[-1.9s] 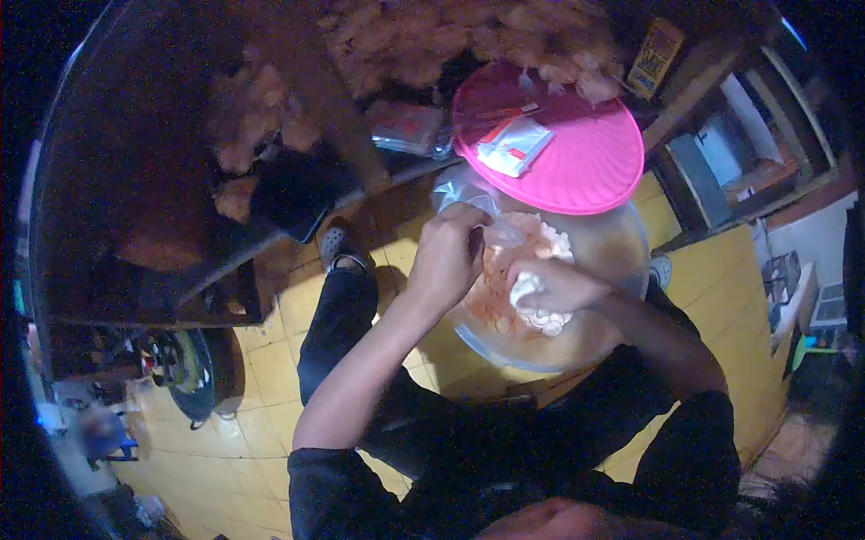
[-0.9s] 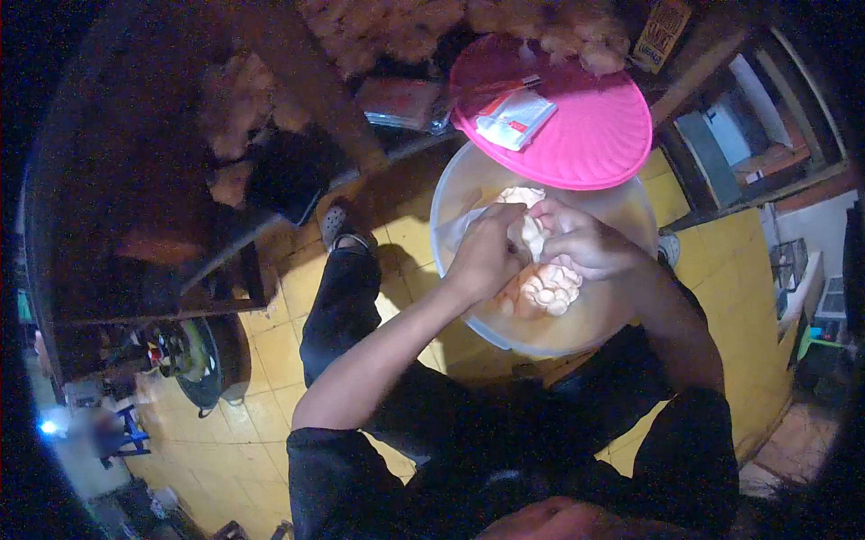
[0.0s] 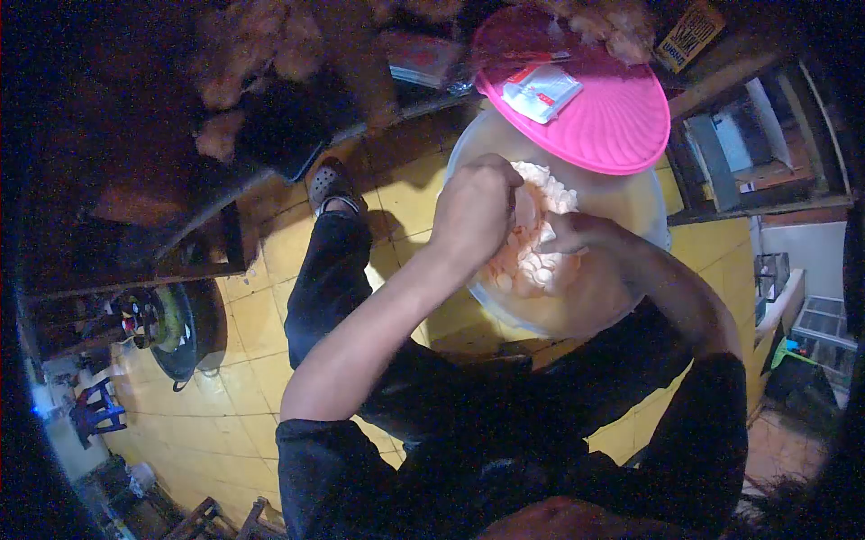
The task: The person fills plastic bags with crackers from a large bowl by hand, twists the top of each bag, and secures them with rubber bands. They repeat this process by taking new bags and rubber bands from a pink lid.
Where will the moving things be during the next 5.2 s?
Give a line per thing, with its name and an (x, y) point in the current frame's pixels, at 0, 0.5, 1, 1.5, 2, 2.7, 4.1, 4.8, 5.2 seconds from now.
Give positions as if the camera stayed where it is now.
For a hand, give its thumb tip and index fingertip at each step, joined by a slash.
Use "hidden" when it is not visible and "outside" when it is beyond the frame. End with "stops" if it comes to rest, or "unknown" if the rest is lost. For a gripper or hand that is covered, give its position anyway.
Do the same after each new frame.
clear plastic bag: (524, 213) (521, 213) (543, 216) (556, 223) (562, 227) (552, 213) (566, 228) (558, 151) (581, 211)
handful of crackers: hidden (514, 279) (569, 201) (554, 210) (577, 219) hidden hidden hidden hidden
left hand: (503, 193)/(514, 180) (494, 188)/(505, 184) (532, 209)/(543, 177) (564, 216)/(570, 189) (572, 227)/(572, 189) (530, 188)/(538, 162) (558, 183)/(586, 198) (555, 191)/(559, 205) (567, 180)/(553, 173)
right hand: (540, 245)/(542, 229) (523, 297)/(520, 282) (583, 212)/(570, 202) (571, 220)/(561, 191) (566, 186)/(559, 181) (565, 198)/(558, 179) (567, 238)/(570, 217) (594, 198)/(595, 187) (577, 159)/(573, 154)

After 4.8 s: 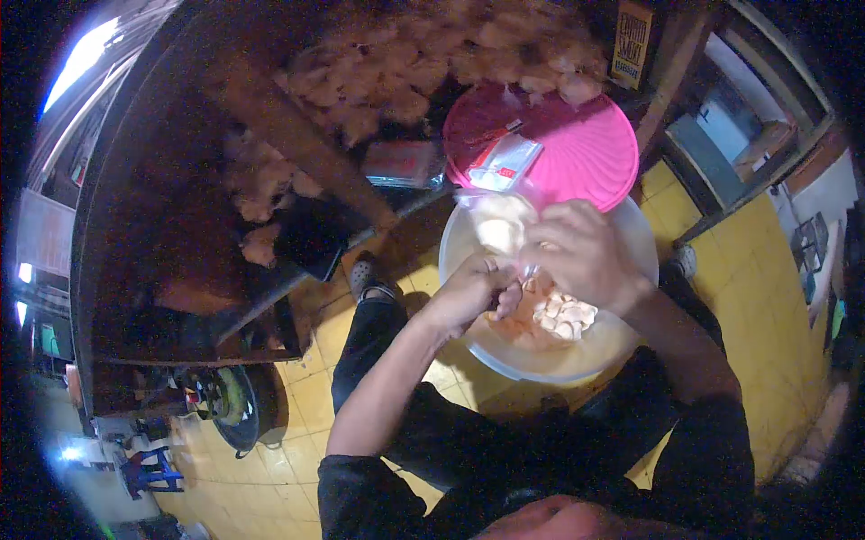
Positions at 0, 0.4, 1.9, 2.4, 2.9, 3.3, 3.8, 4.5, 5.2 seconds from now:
clear plastic bag: (500, 225) (534, 269) (534, 260) (525, 242) (561, 247) hidden hidden hidden hidden
clear plastic bag: hidden hidden hidden hidden hidden hidden hidden (525, 182) (537, 196)
red and white pack of plastic bags: (504, 162) (504, 162) (504, 162) (504, 162) (504, 162) (504, 162) (524, 165) (511, 162) (508, 158)
left hand: (511, 258)/(518, 269) (515, 247)/(504, 243) (530, 265)/(520, 248) (518, 245)/(514, 236) (550, 263)/(552, 252) (495, 174)/(496, 127) (513, 185)/(520, 174) (521, 199)/(523, 190) (554, 238)/(543, 218)
right hand: (535, 257)/(535, 246) (517, 227)/(516, 223) (538, 253)/(539, 248) (539, 257)/(533, 241) (567, 216)/(560, 232) (613, 168)/(604, 163) (540, 205)/(539, 190) (544, 198)/(542, 191) (560, 192)/(560, 172)

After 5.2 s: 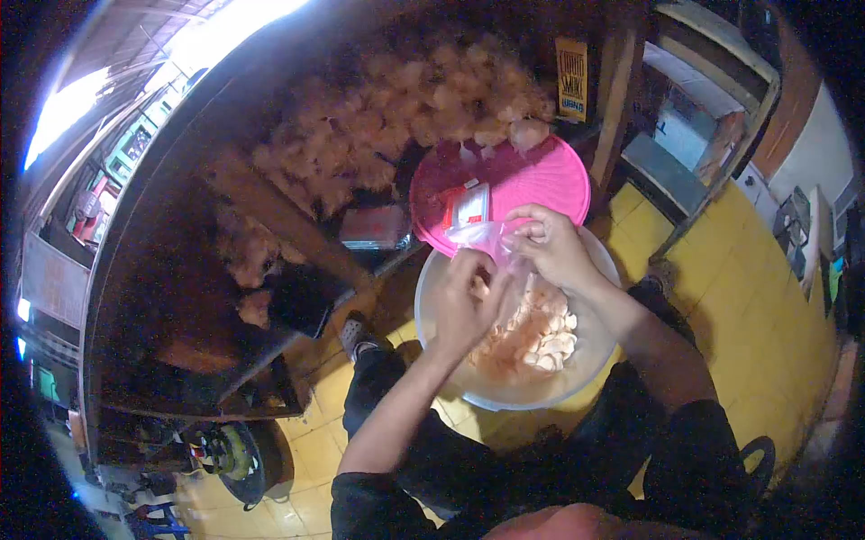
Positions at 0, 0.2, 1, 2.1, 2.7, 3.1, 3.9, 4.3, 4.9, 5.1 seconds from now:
clear plastic bag: (487, 243) (481, 245) (477, 278) (433, 319) (465, 316) (480, 307) (484, 318) (486, 316) (491, 323) (495, 327)
handful of crackers: hidden hidden hidden hidden (517, 359) (514, 281) (496, 287) (496, 290) (484, 301) hidden
left hand: (505, 278)/(494, 262) (515, 293)/(501, 275) (481, 301)/(467, 310) (416, 309)/(423, 308) (443, 304)/(448, 291) (458, 304)/(467, 285) (478, 276)/(485, 285) (481, 299)/(482, 276) (481, 303)/(484, 279) (492, 310)/(497, 287)
right hand: (507, 236)/(505, 218) (502, 240)/(501, 220) (472, 290)/(483, 295) (495, 357)/(484, 346) (530, 358)/(523, 352) (512, 285)/(499, 265) (505, 306)/(487, 287) (498, 301)/(490, 276) (502, 306)/(490, 285) (504, 303)/(499, 283)

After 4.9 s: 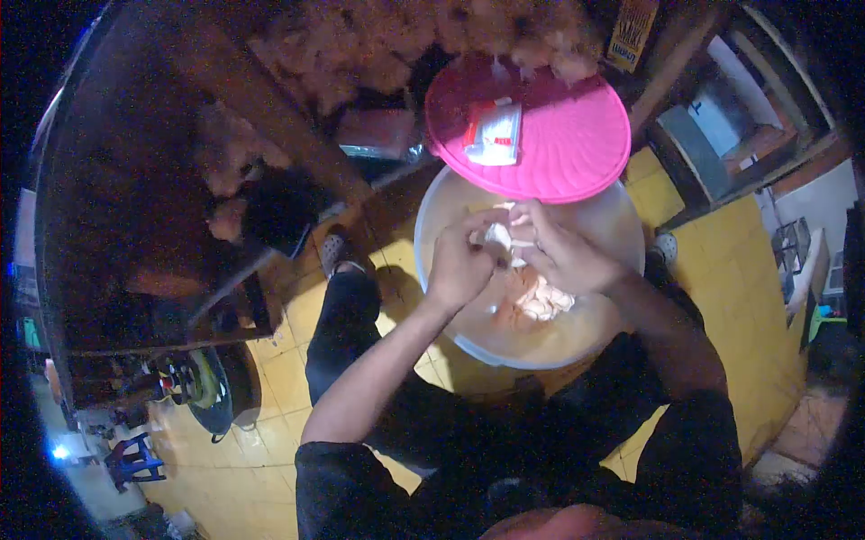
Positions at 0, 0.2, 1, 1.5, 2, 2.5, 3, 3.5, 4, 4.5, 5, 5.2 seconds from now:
clear plastic bag: (507, 267) (511, 271) (462, 241) (505, 273) (513, 276) (502, 273) (497, 268) (508, 273) (508, 265) (512, 278) (502, 251) (485, 249)
handful of crackers: hidden hidden (506, 320) (525, 229) (513, 233) (513, 240) (518, 232) (519, 223) (516, 222) hidden hidden hidden
left hand: (499, 242)/(506, 213) (513, 252)/(521, 227) (439, 229)/(447, 214) (494, 247)/(500, 208) (505, 230)/(509, 226) (488, 233)/(499, 224) (466, 237)/(473, 221) (486, 233)/(488, 222) (492, 226)/(491, 210) (504, 238)/(506, 214) (468, 227)/(478, 210) (454, 224)/(465, 220)
right hand: (523, 250)/(513, 222) (523, 245)/(523, 221) (510, 333)/(507, 321) (525, 238)/(504, 220) (521, 252)/(509, 224) (512, 251)/(504, 235) (511, 236)/(513, 228) (505, 233)/(507, 228) (510, 229)/(512, 220) (518, 245)/(505, 229) (522, 225)/(514, 209) (501, 259)/(500, 245)

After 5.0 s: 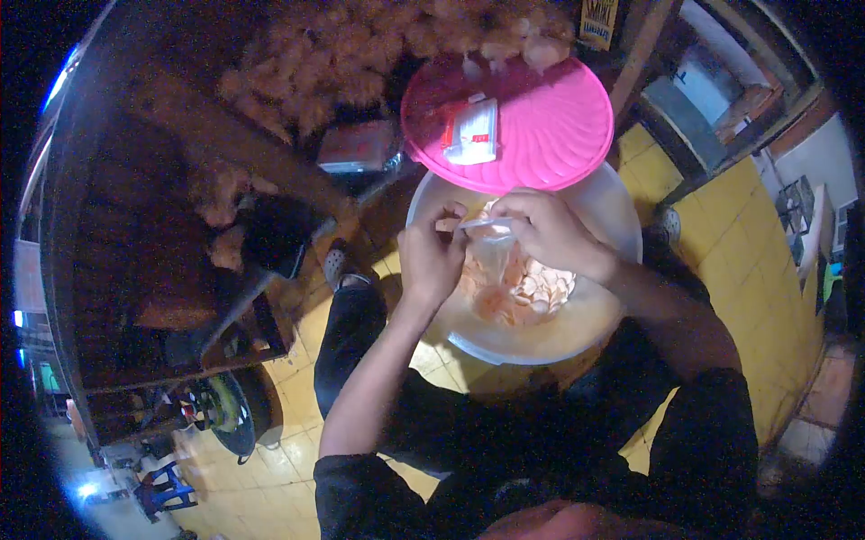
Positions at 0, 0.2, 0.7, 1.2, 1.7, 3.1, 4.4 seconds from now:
clear plastic bag: (491, 250) (475, 249) (443, 225) (487, 256) (507, 252) (511, 268) (512, 262)
left hand: (454, 230)/(461, 211) (439, 228)/(449, 223) (414, 221)/(421, 205) (487, 253)/(480, 214) (499, 258)/(492, 218) (536, 263)/(538, 247) (516, 252)/(525, 249)
right hand: (508, 220)/(498, 205) (492, 257)/(491, 243) (526, 322)/(522, 322) (512, 241)/(497, 226) (532, 242)/(504, 211) (504, 189)/(481, 191) (536, 151)/(494, 165)

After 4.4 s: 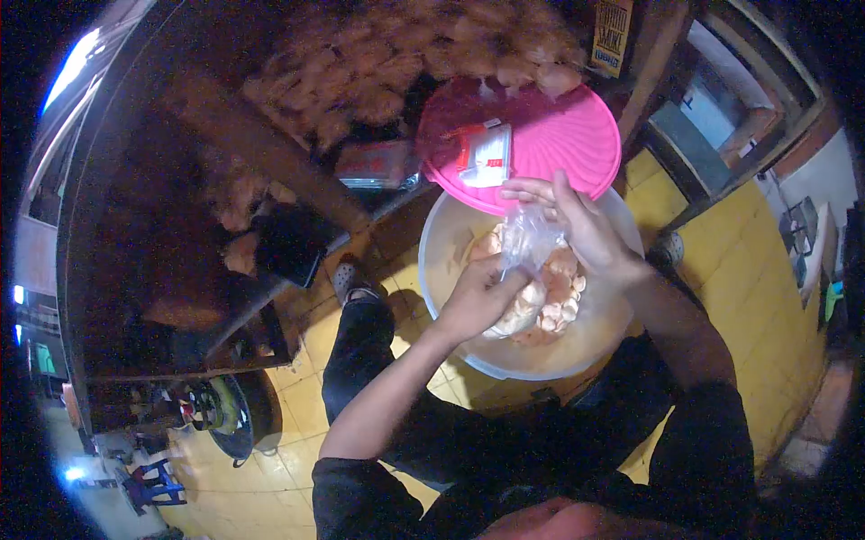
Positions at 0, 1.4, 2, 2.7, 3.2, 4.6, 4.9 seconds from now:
clear plastic bag: (520, 281) (436, 232) (479, 209) (497, 218) (516, 274) (513, 273) (515, 298)
left hand: (525, 271)/(533, 268) (485, 224)/(497, 239) (494, 240)/(503, 253) (478, 230)/(487, 251) (501, 265)/(495, 273) (494, 240)/(491, 229) (502, 249)/(504, 237)
right hand: (547, 176)/(507, 188) (536, 213)/(528, 247) (524, 231)/(517, 223) (508, 271)/(495, 228) (510, 266)/(504, 259) (511, 227)/(501, 212) (519, 250)/(515, 244)

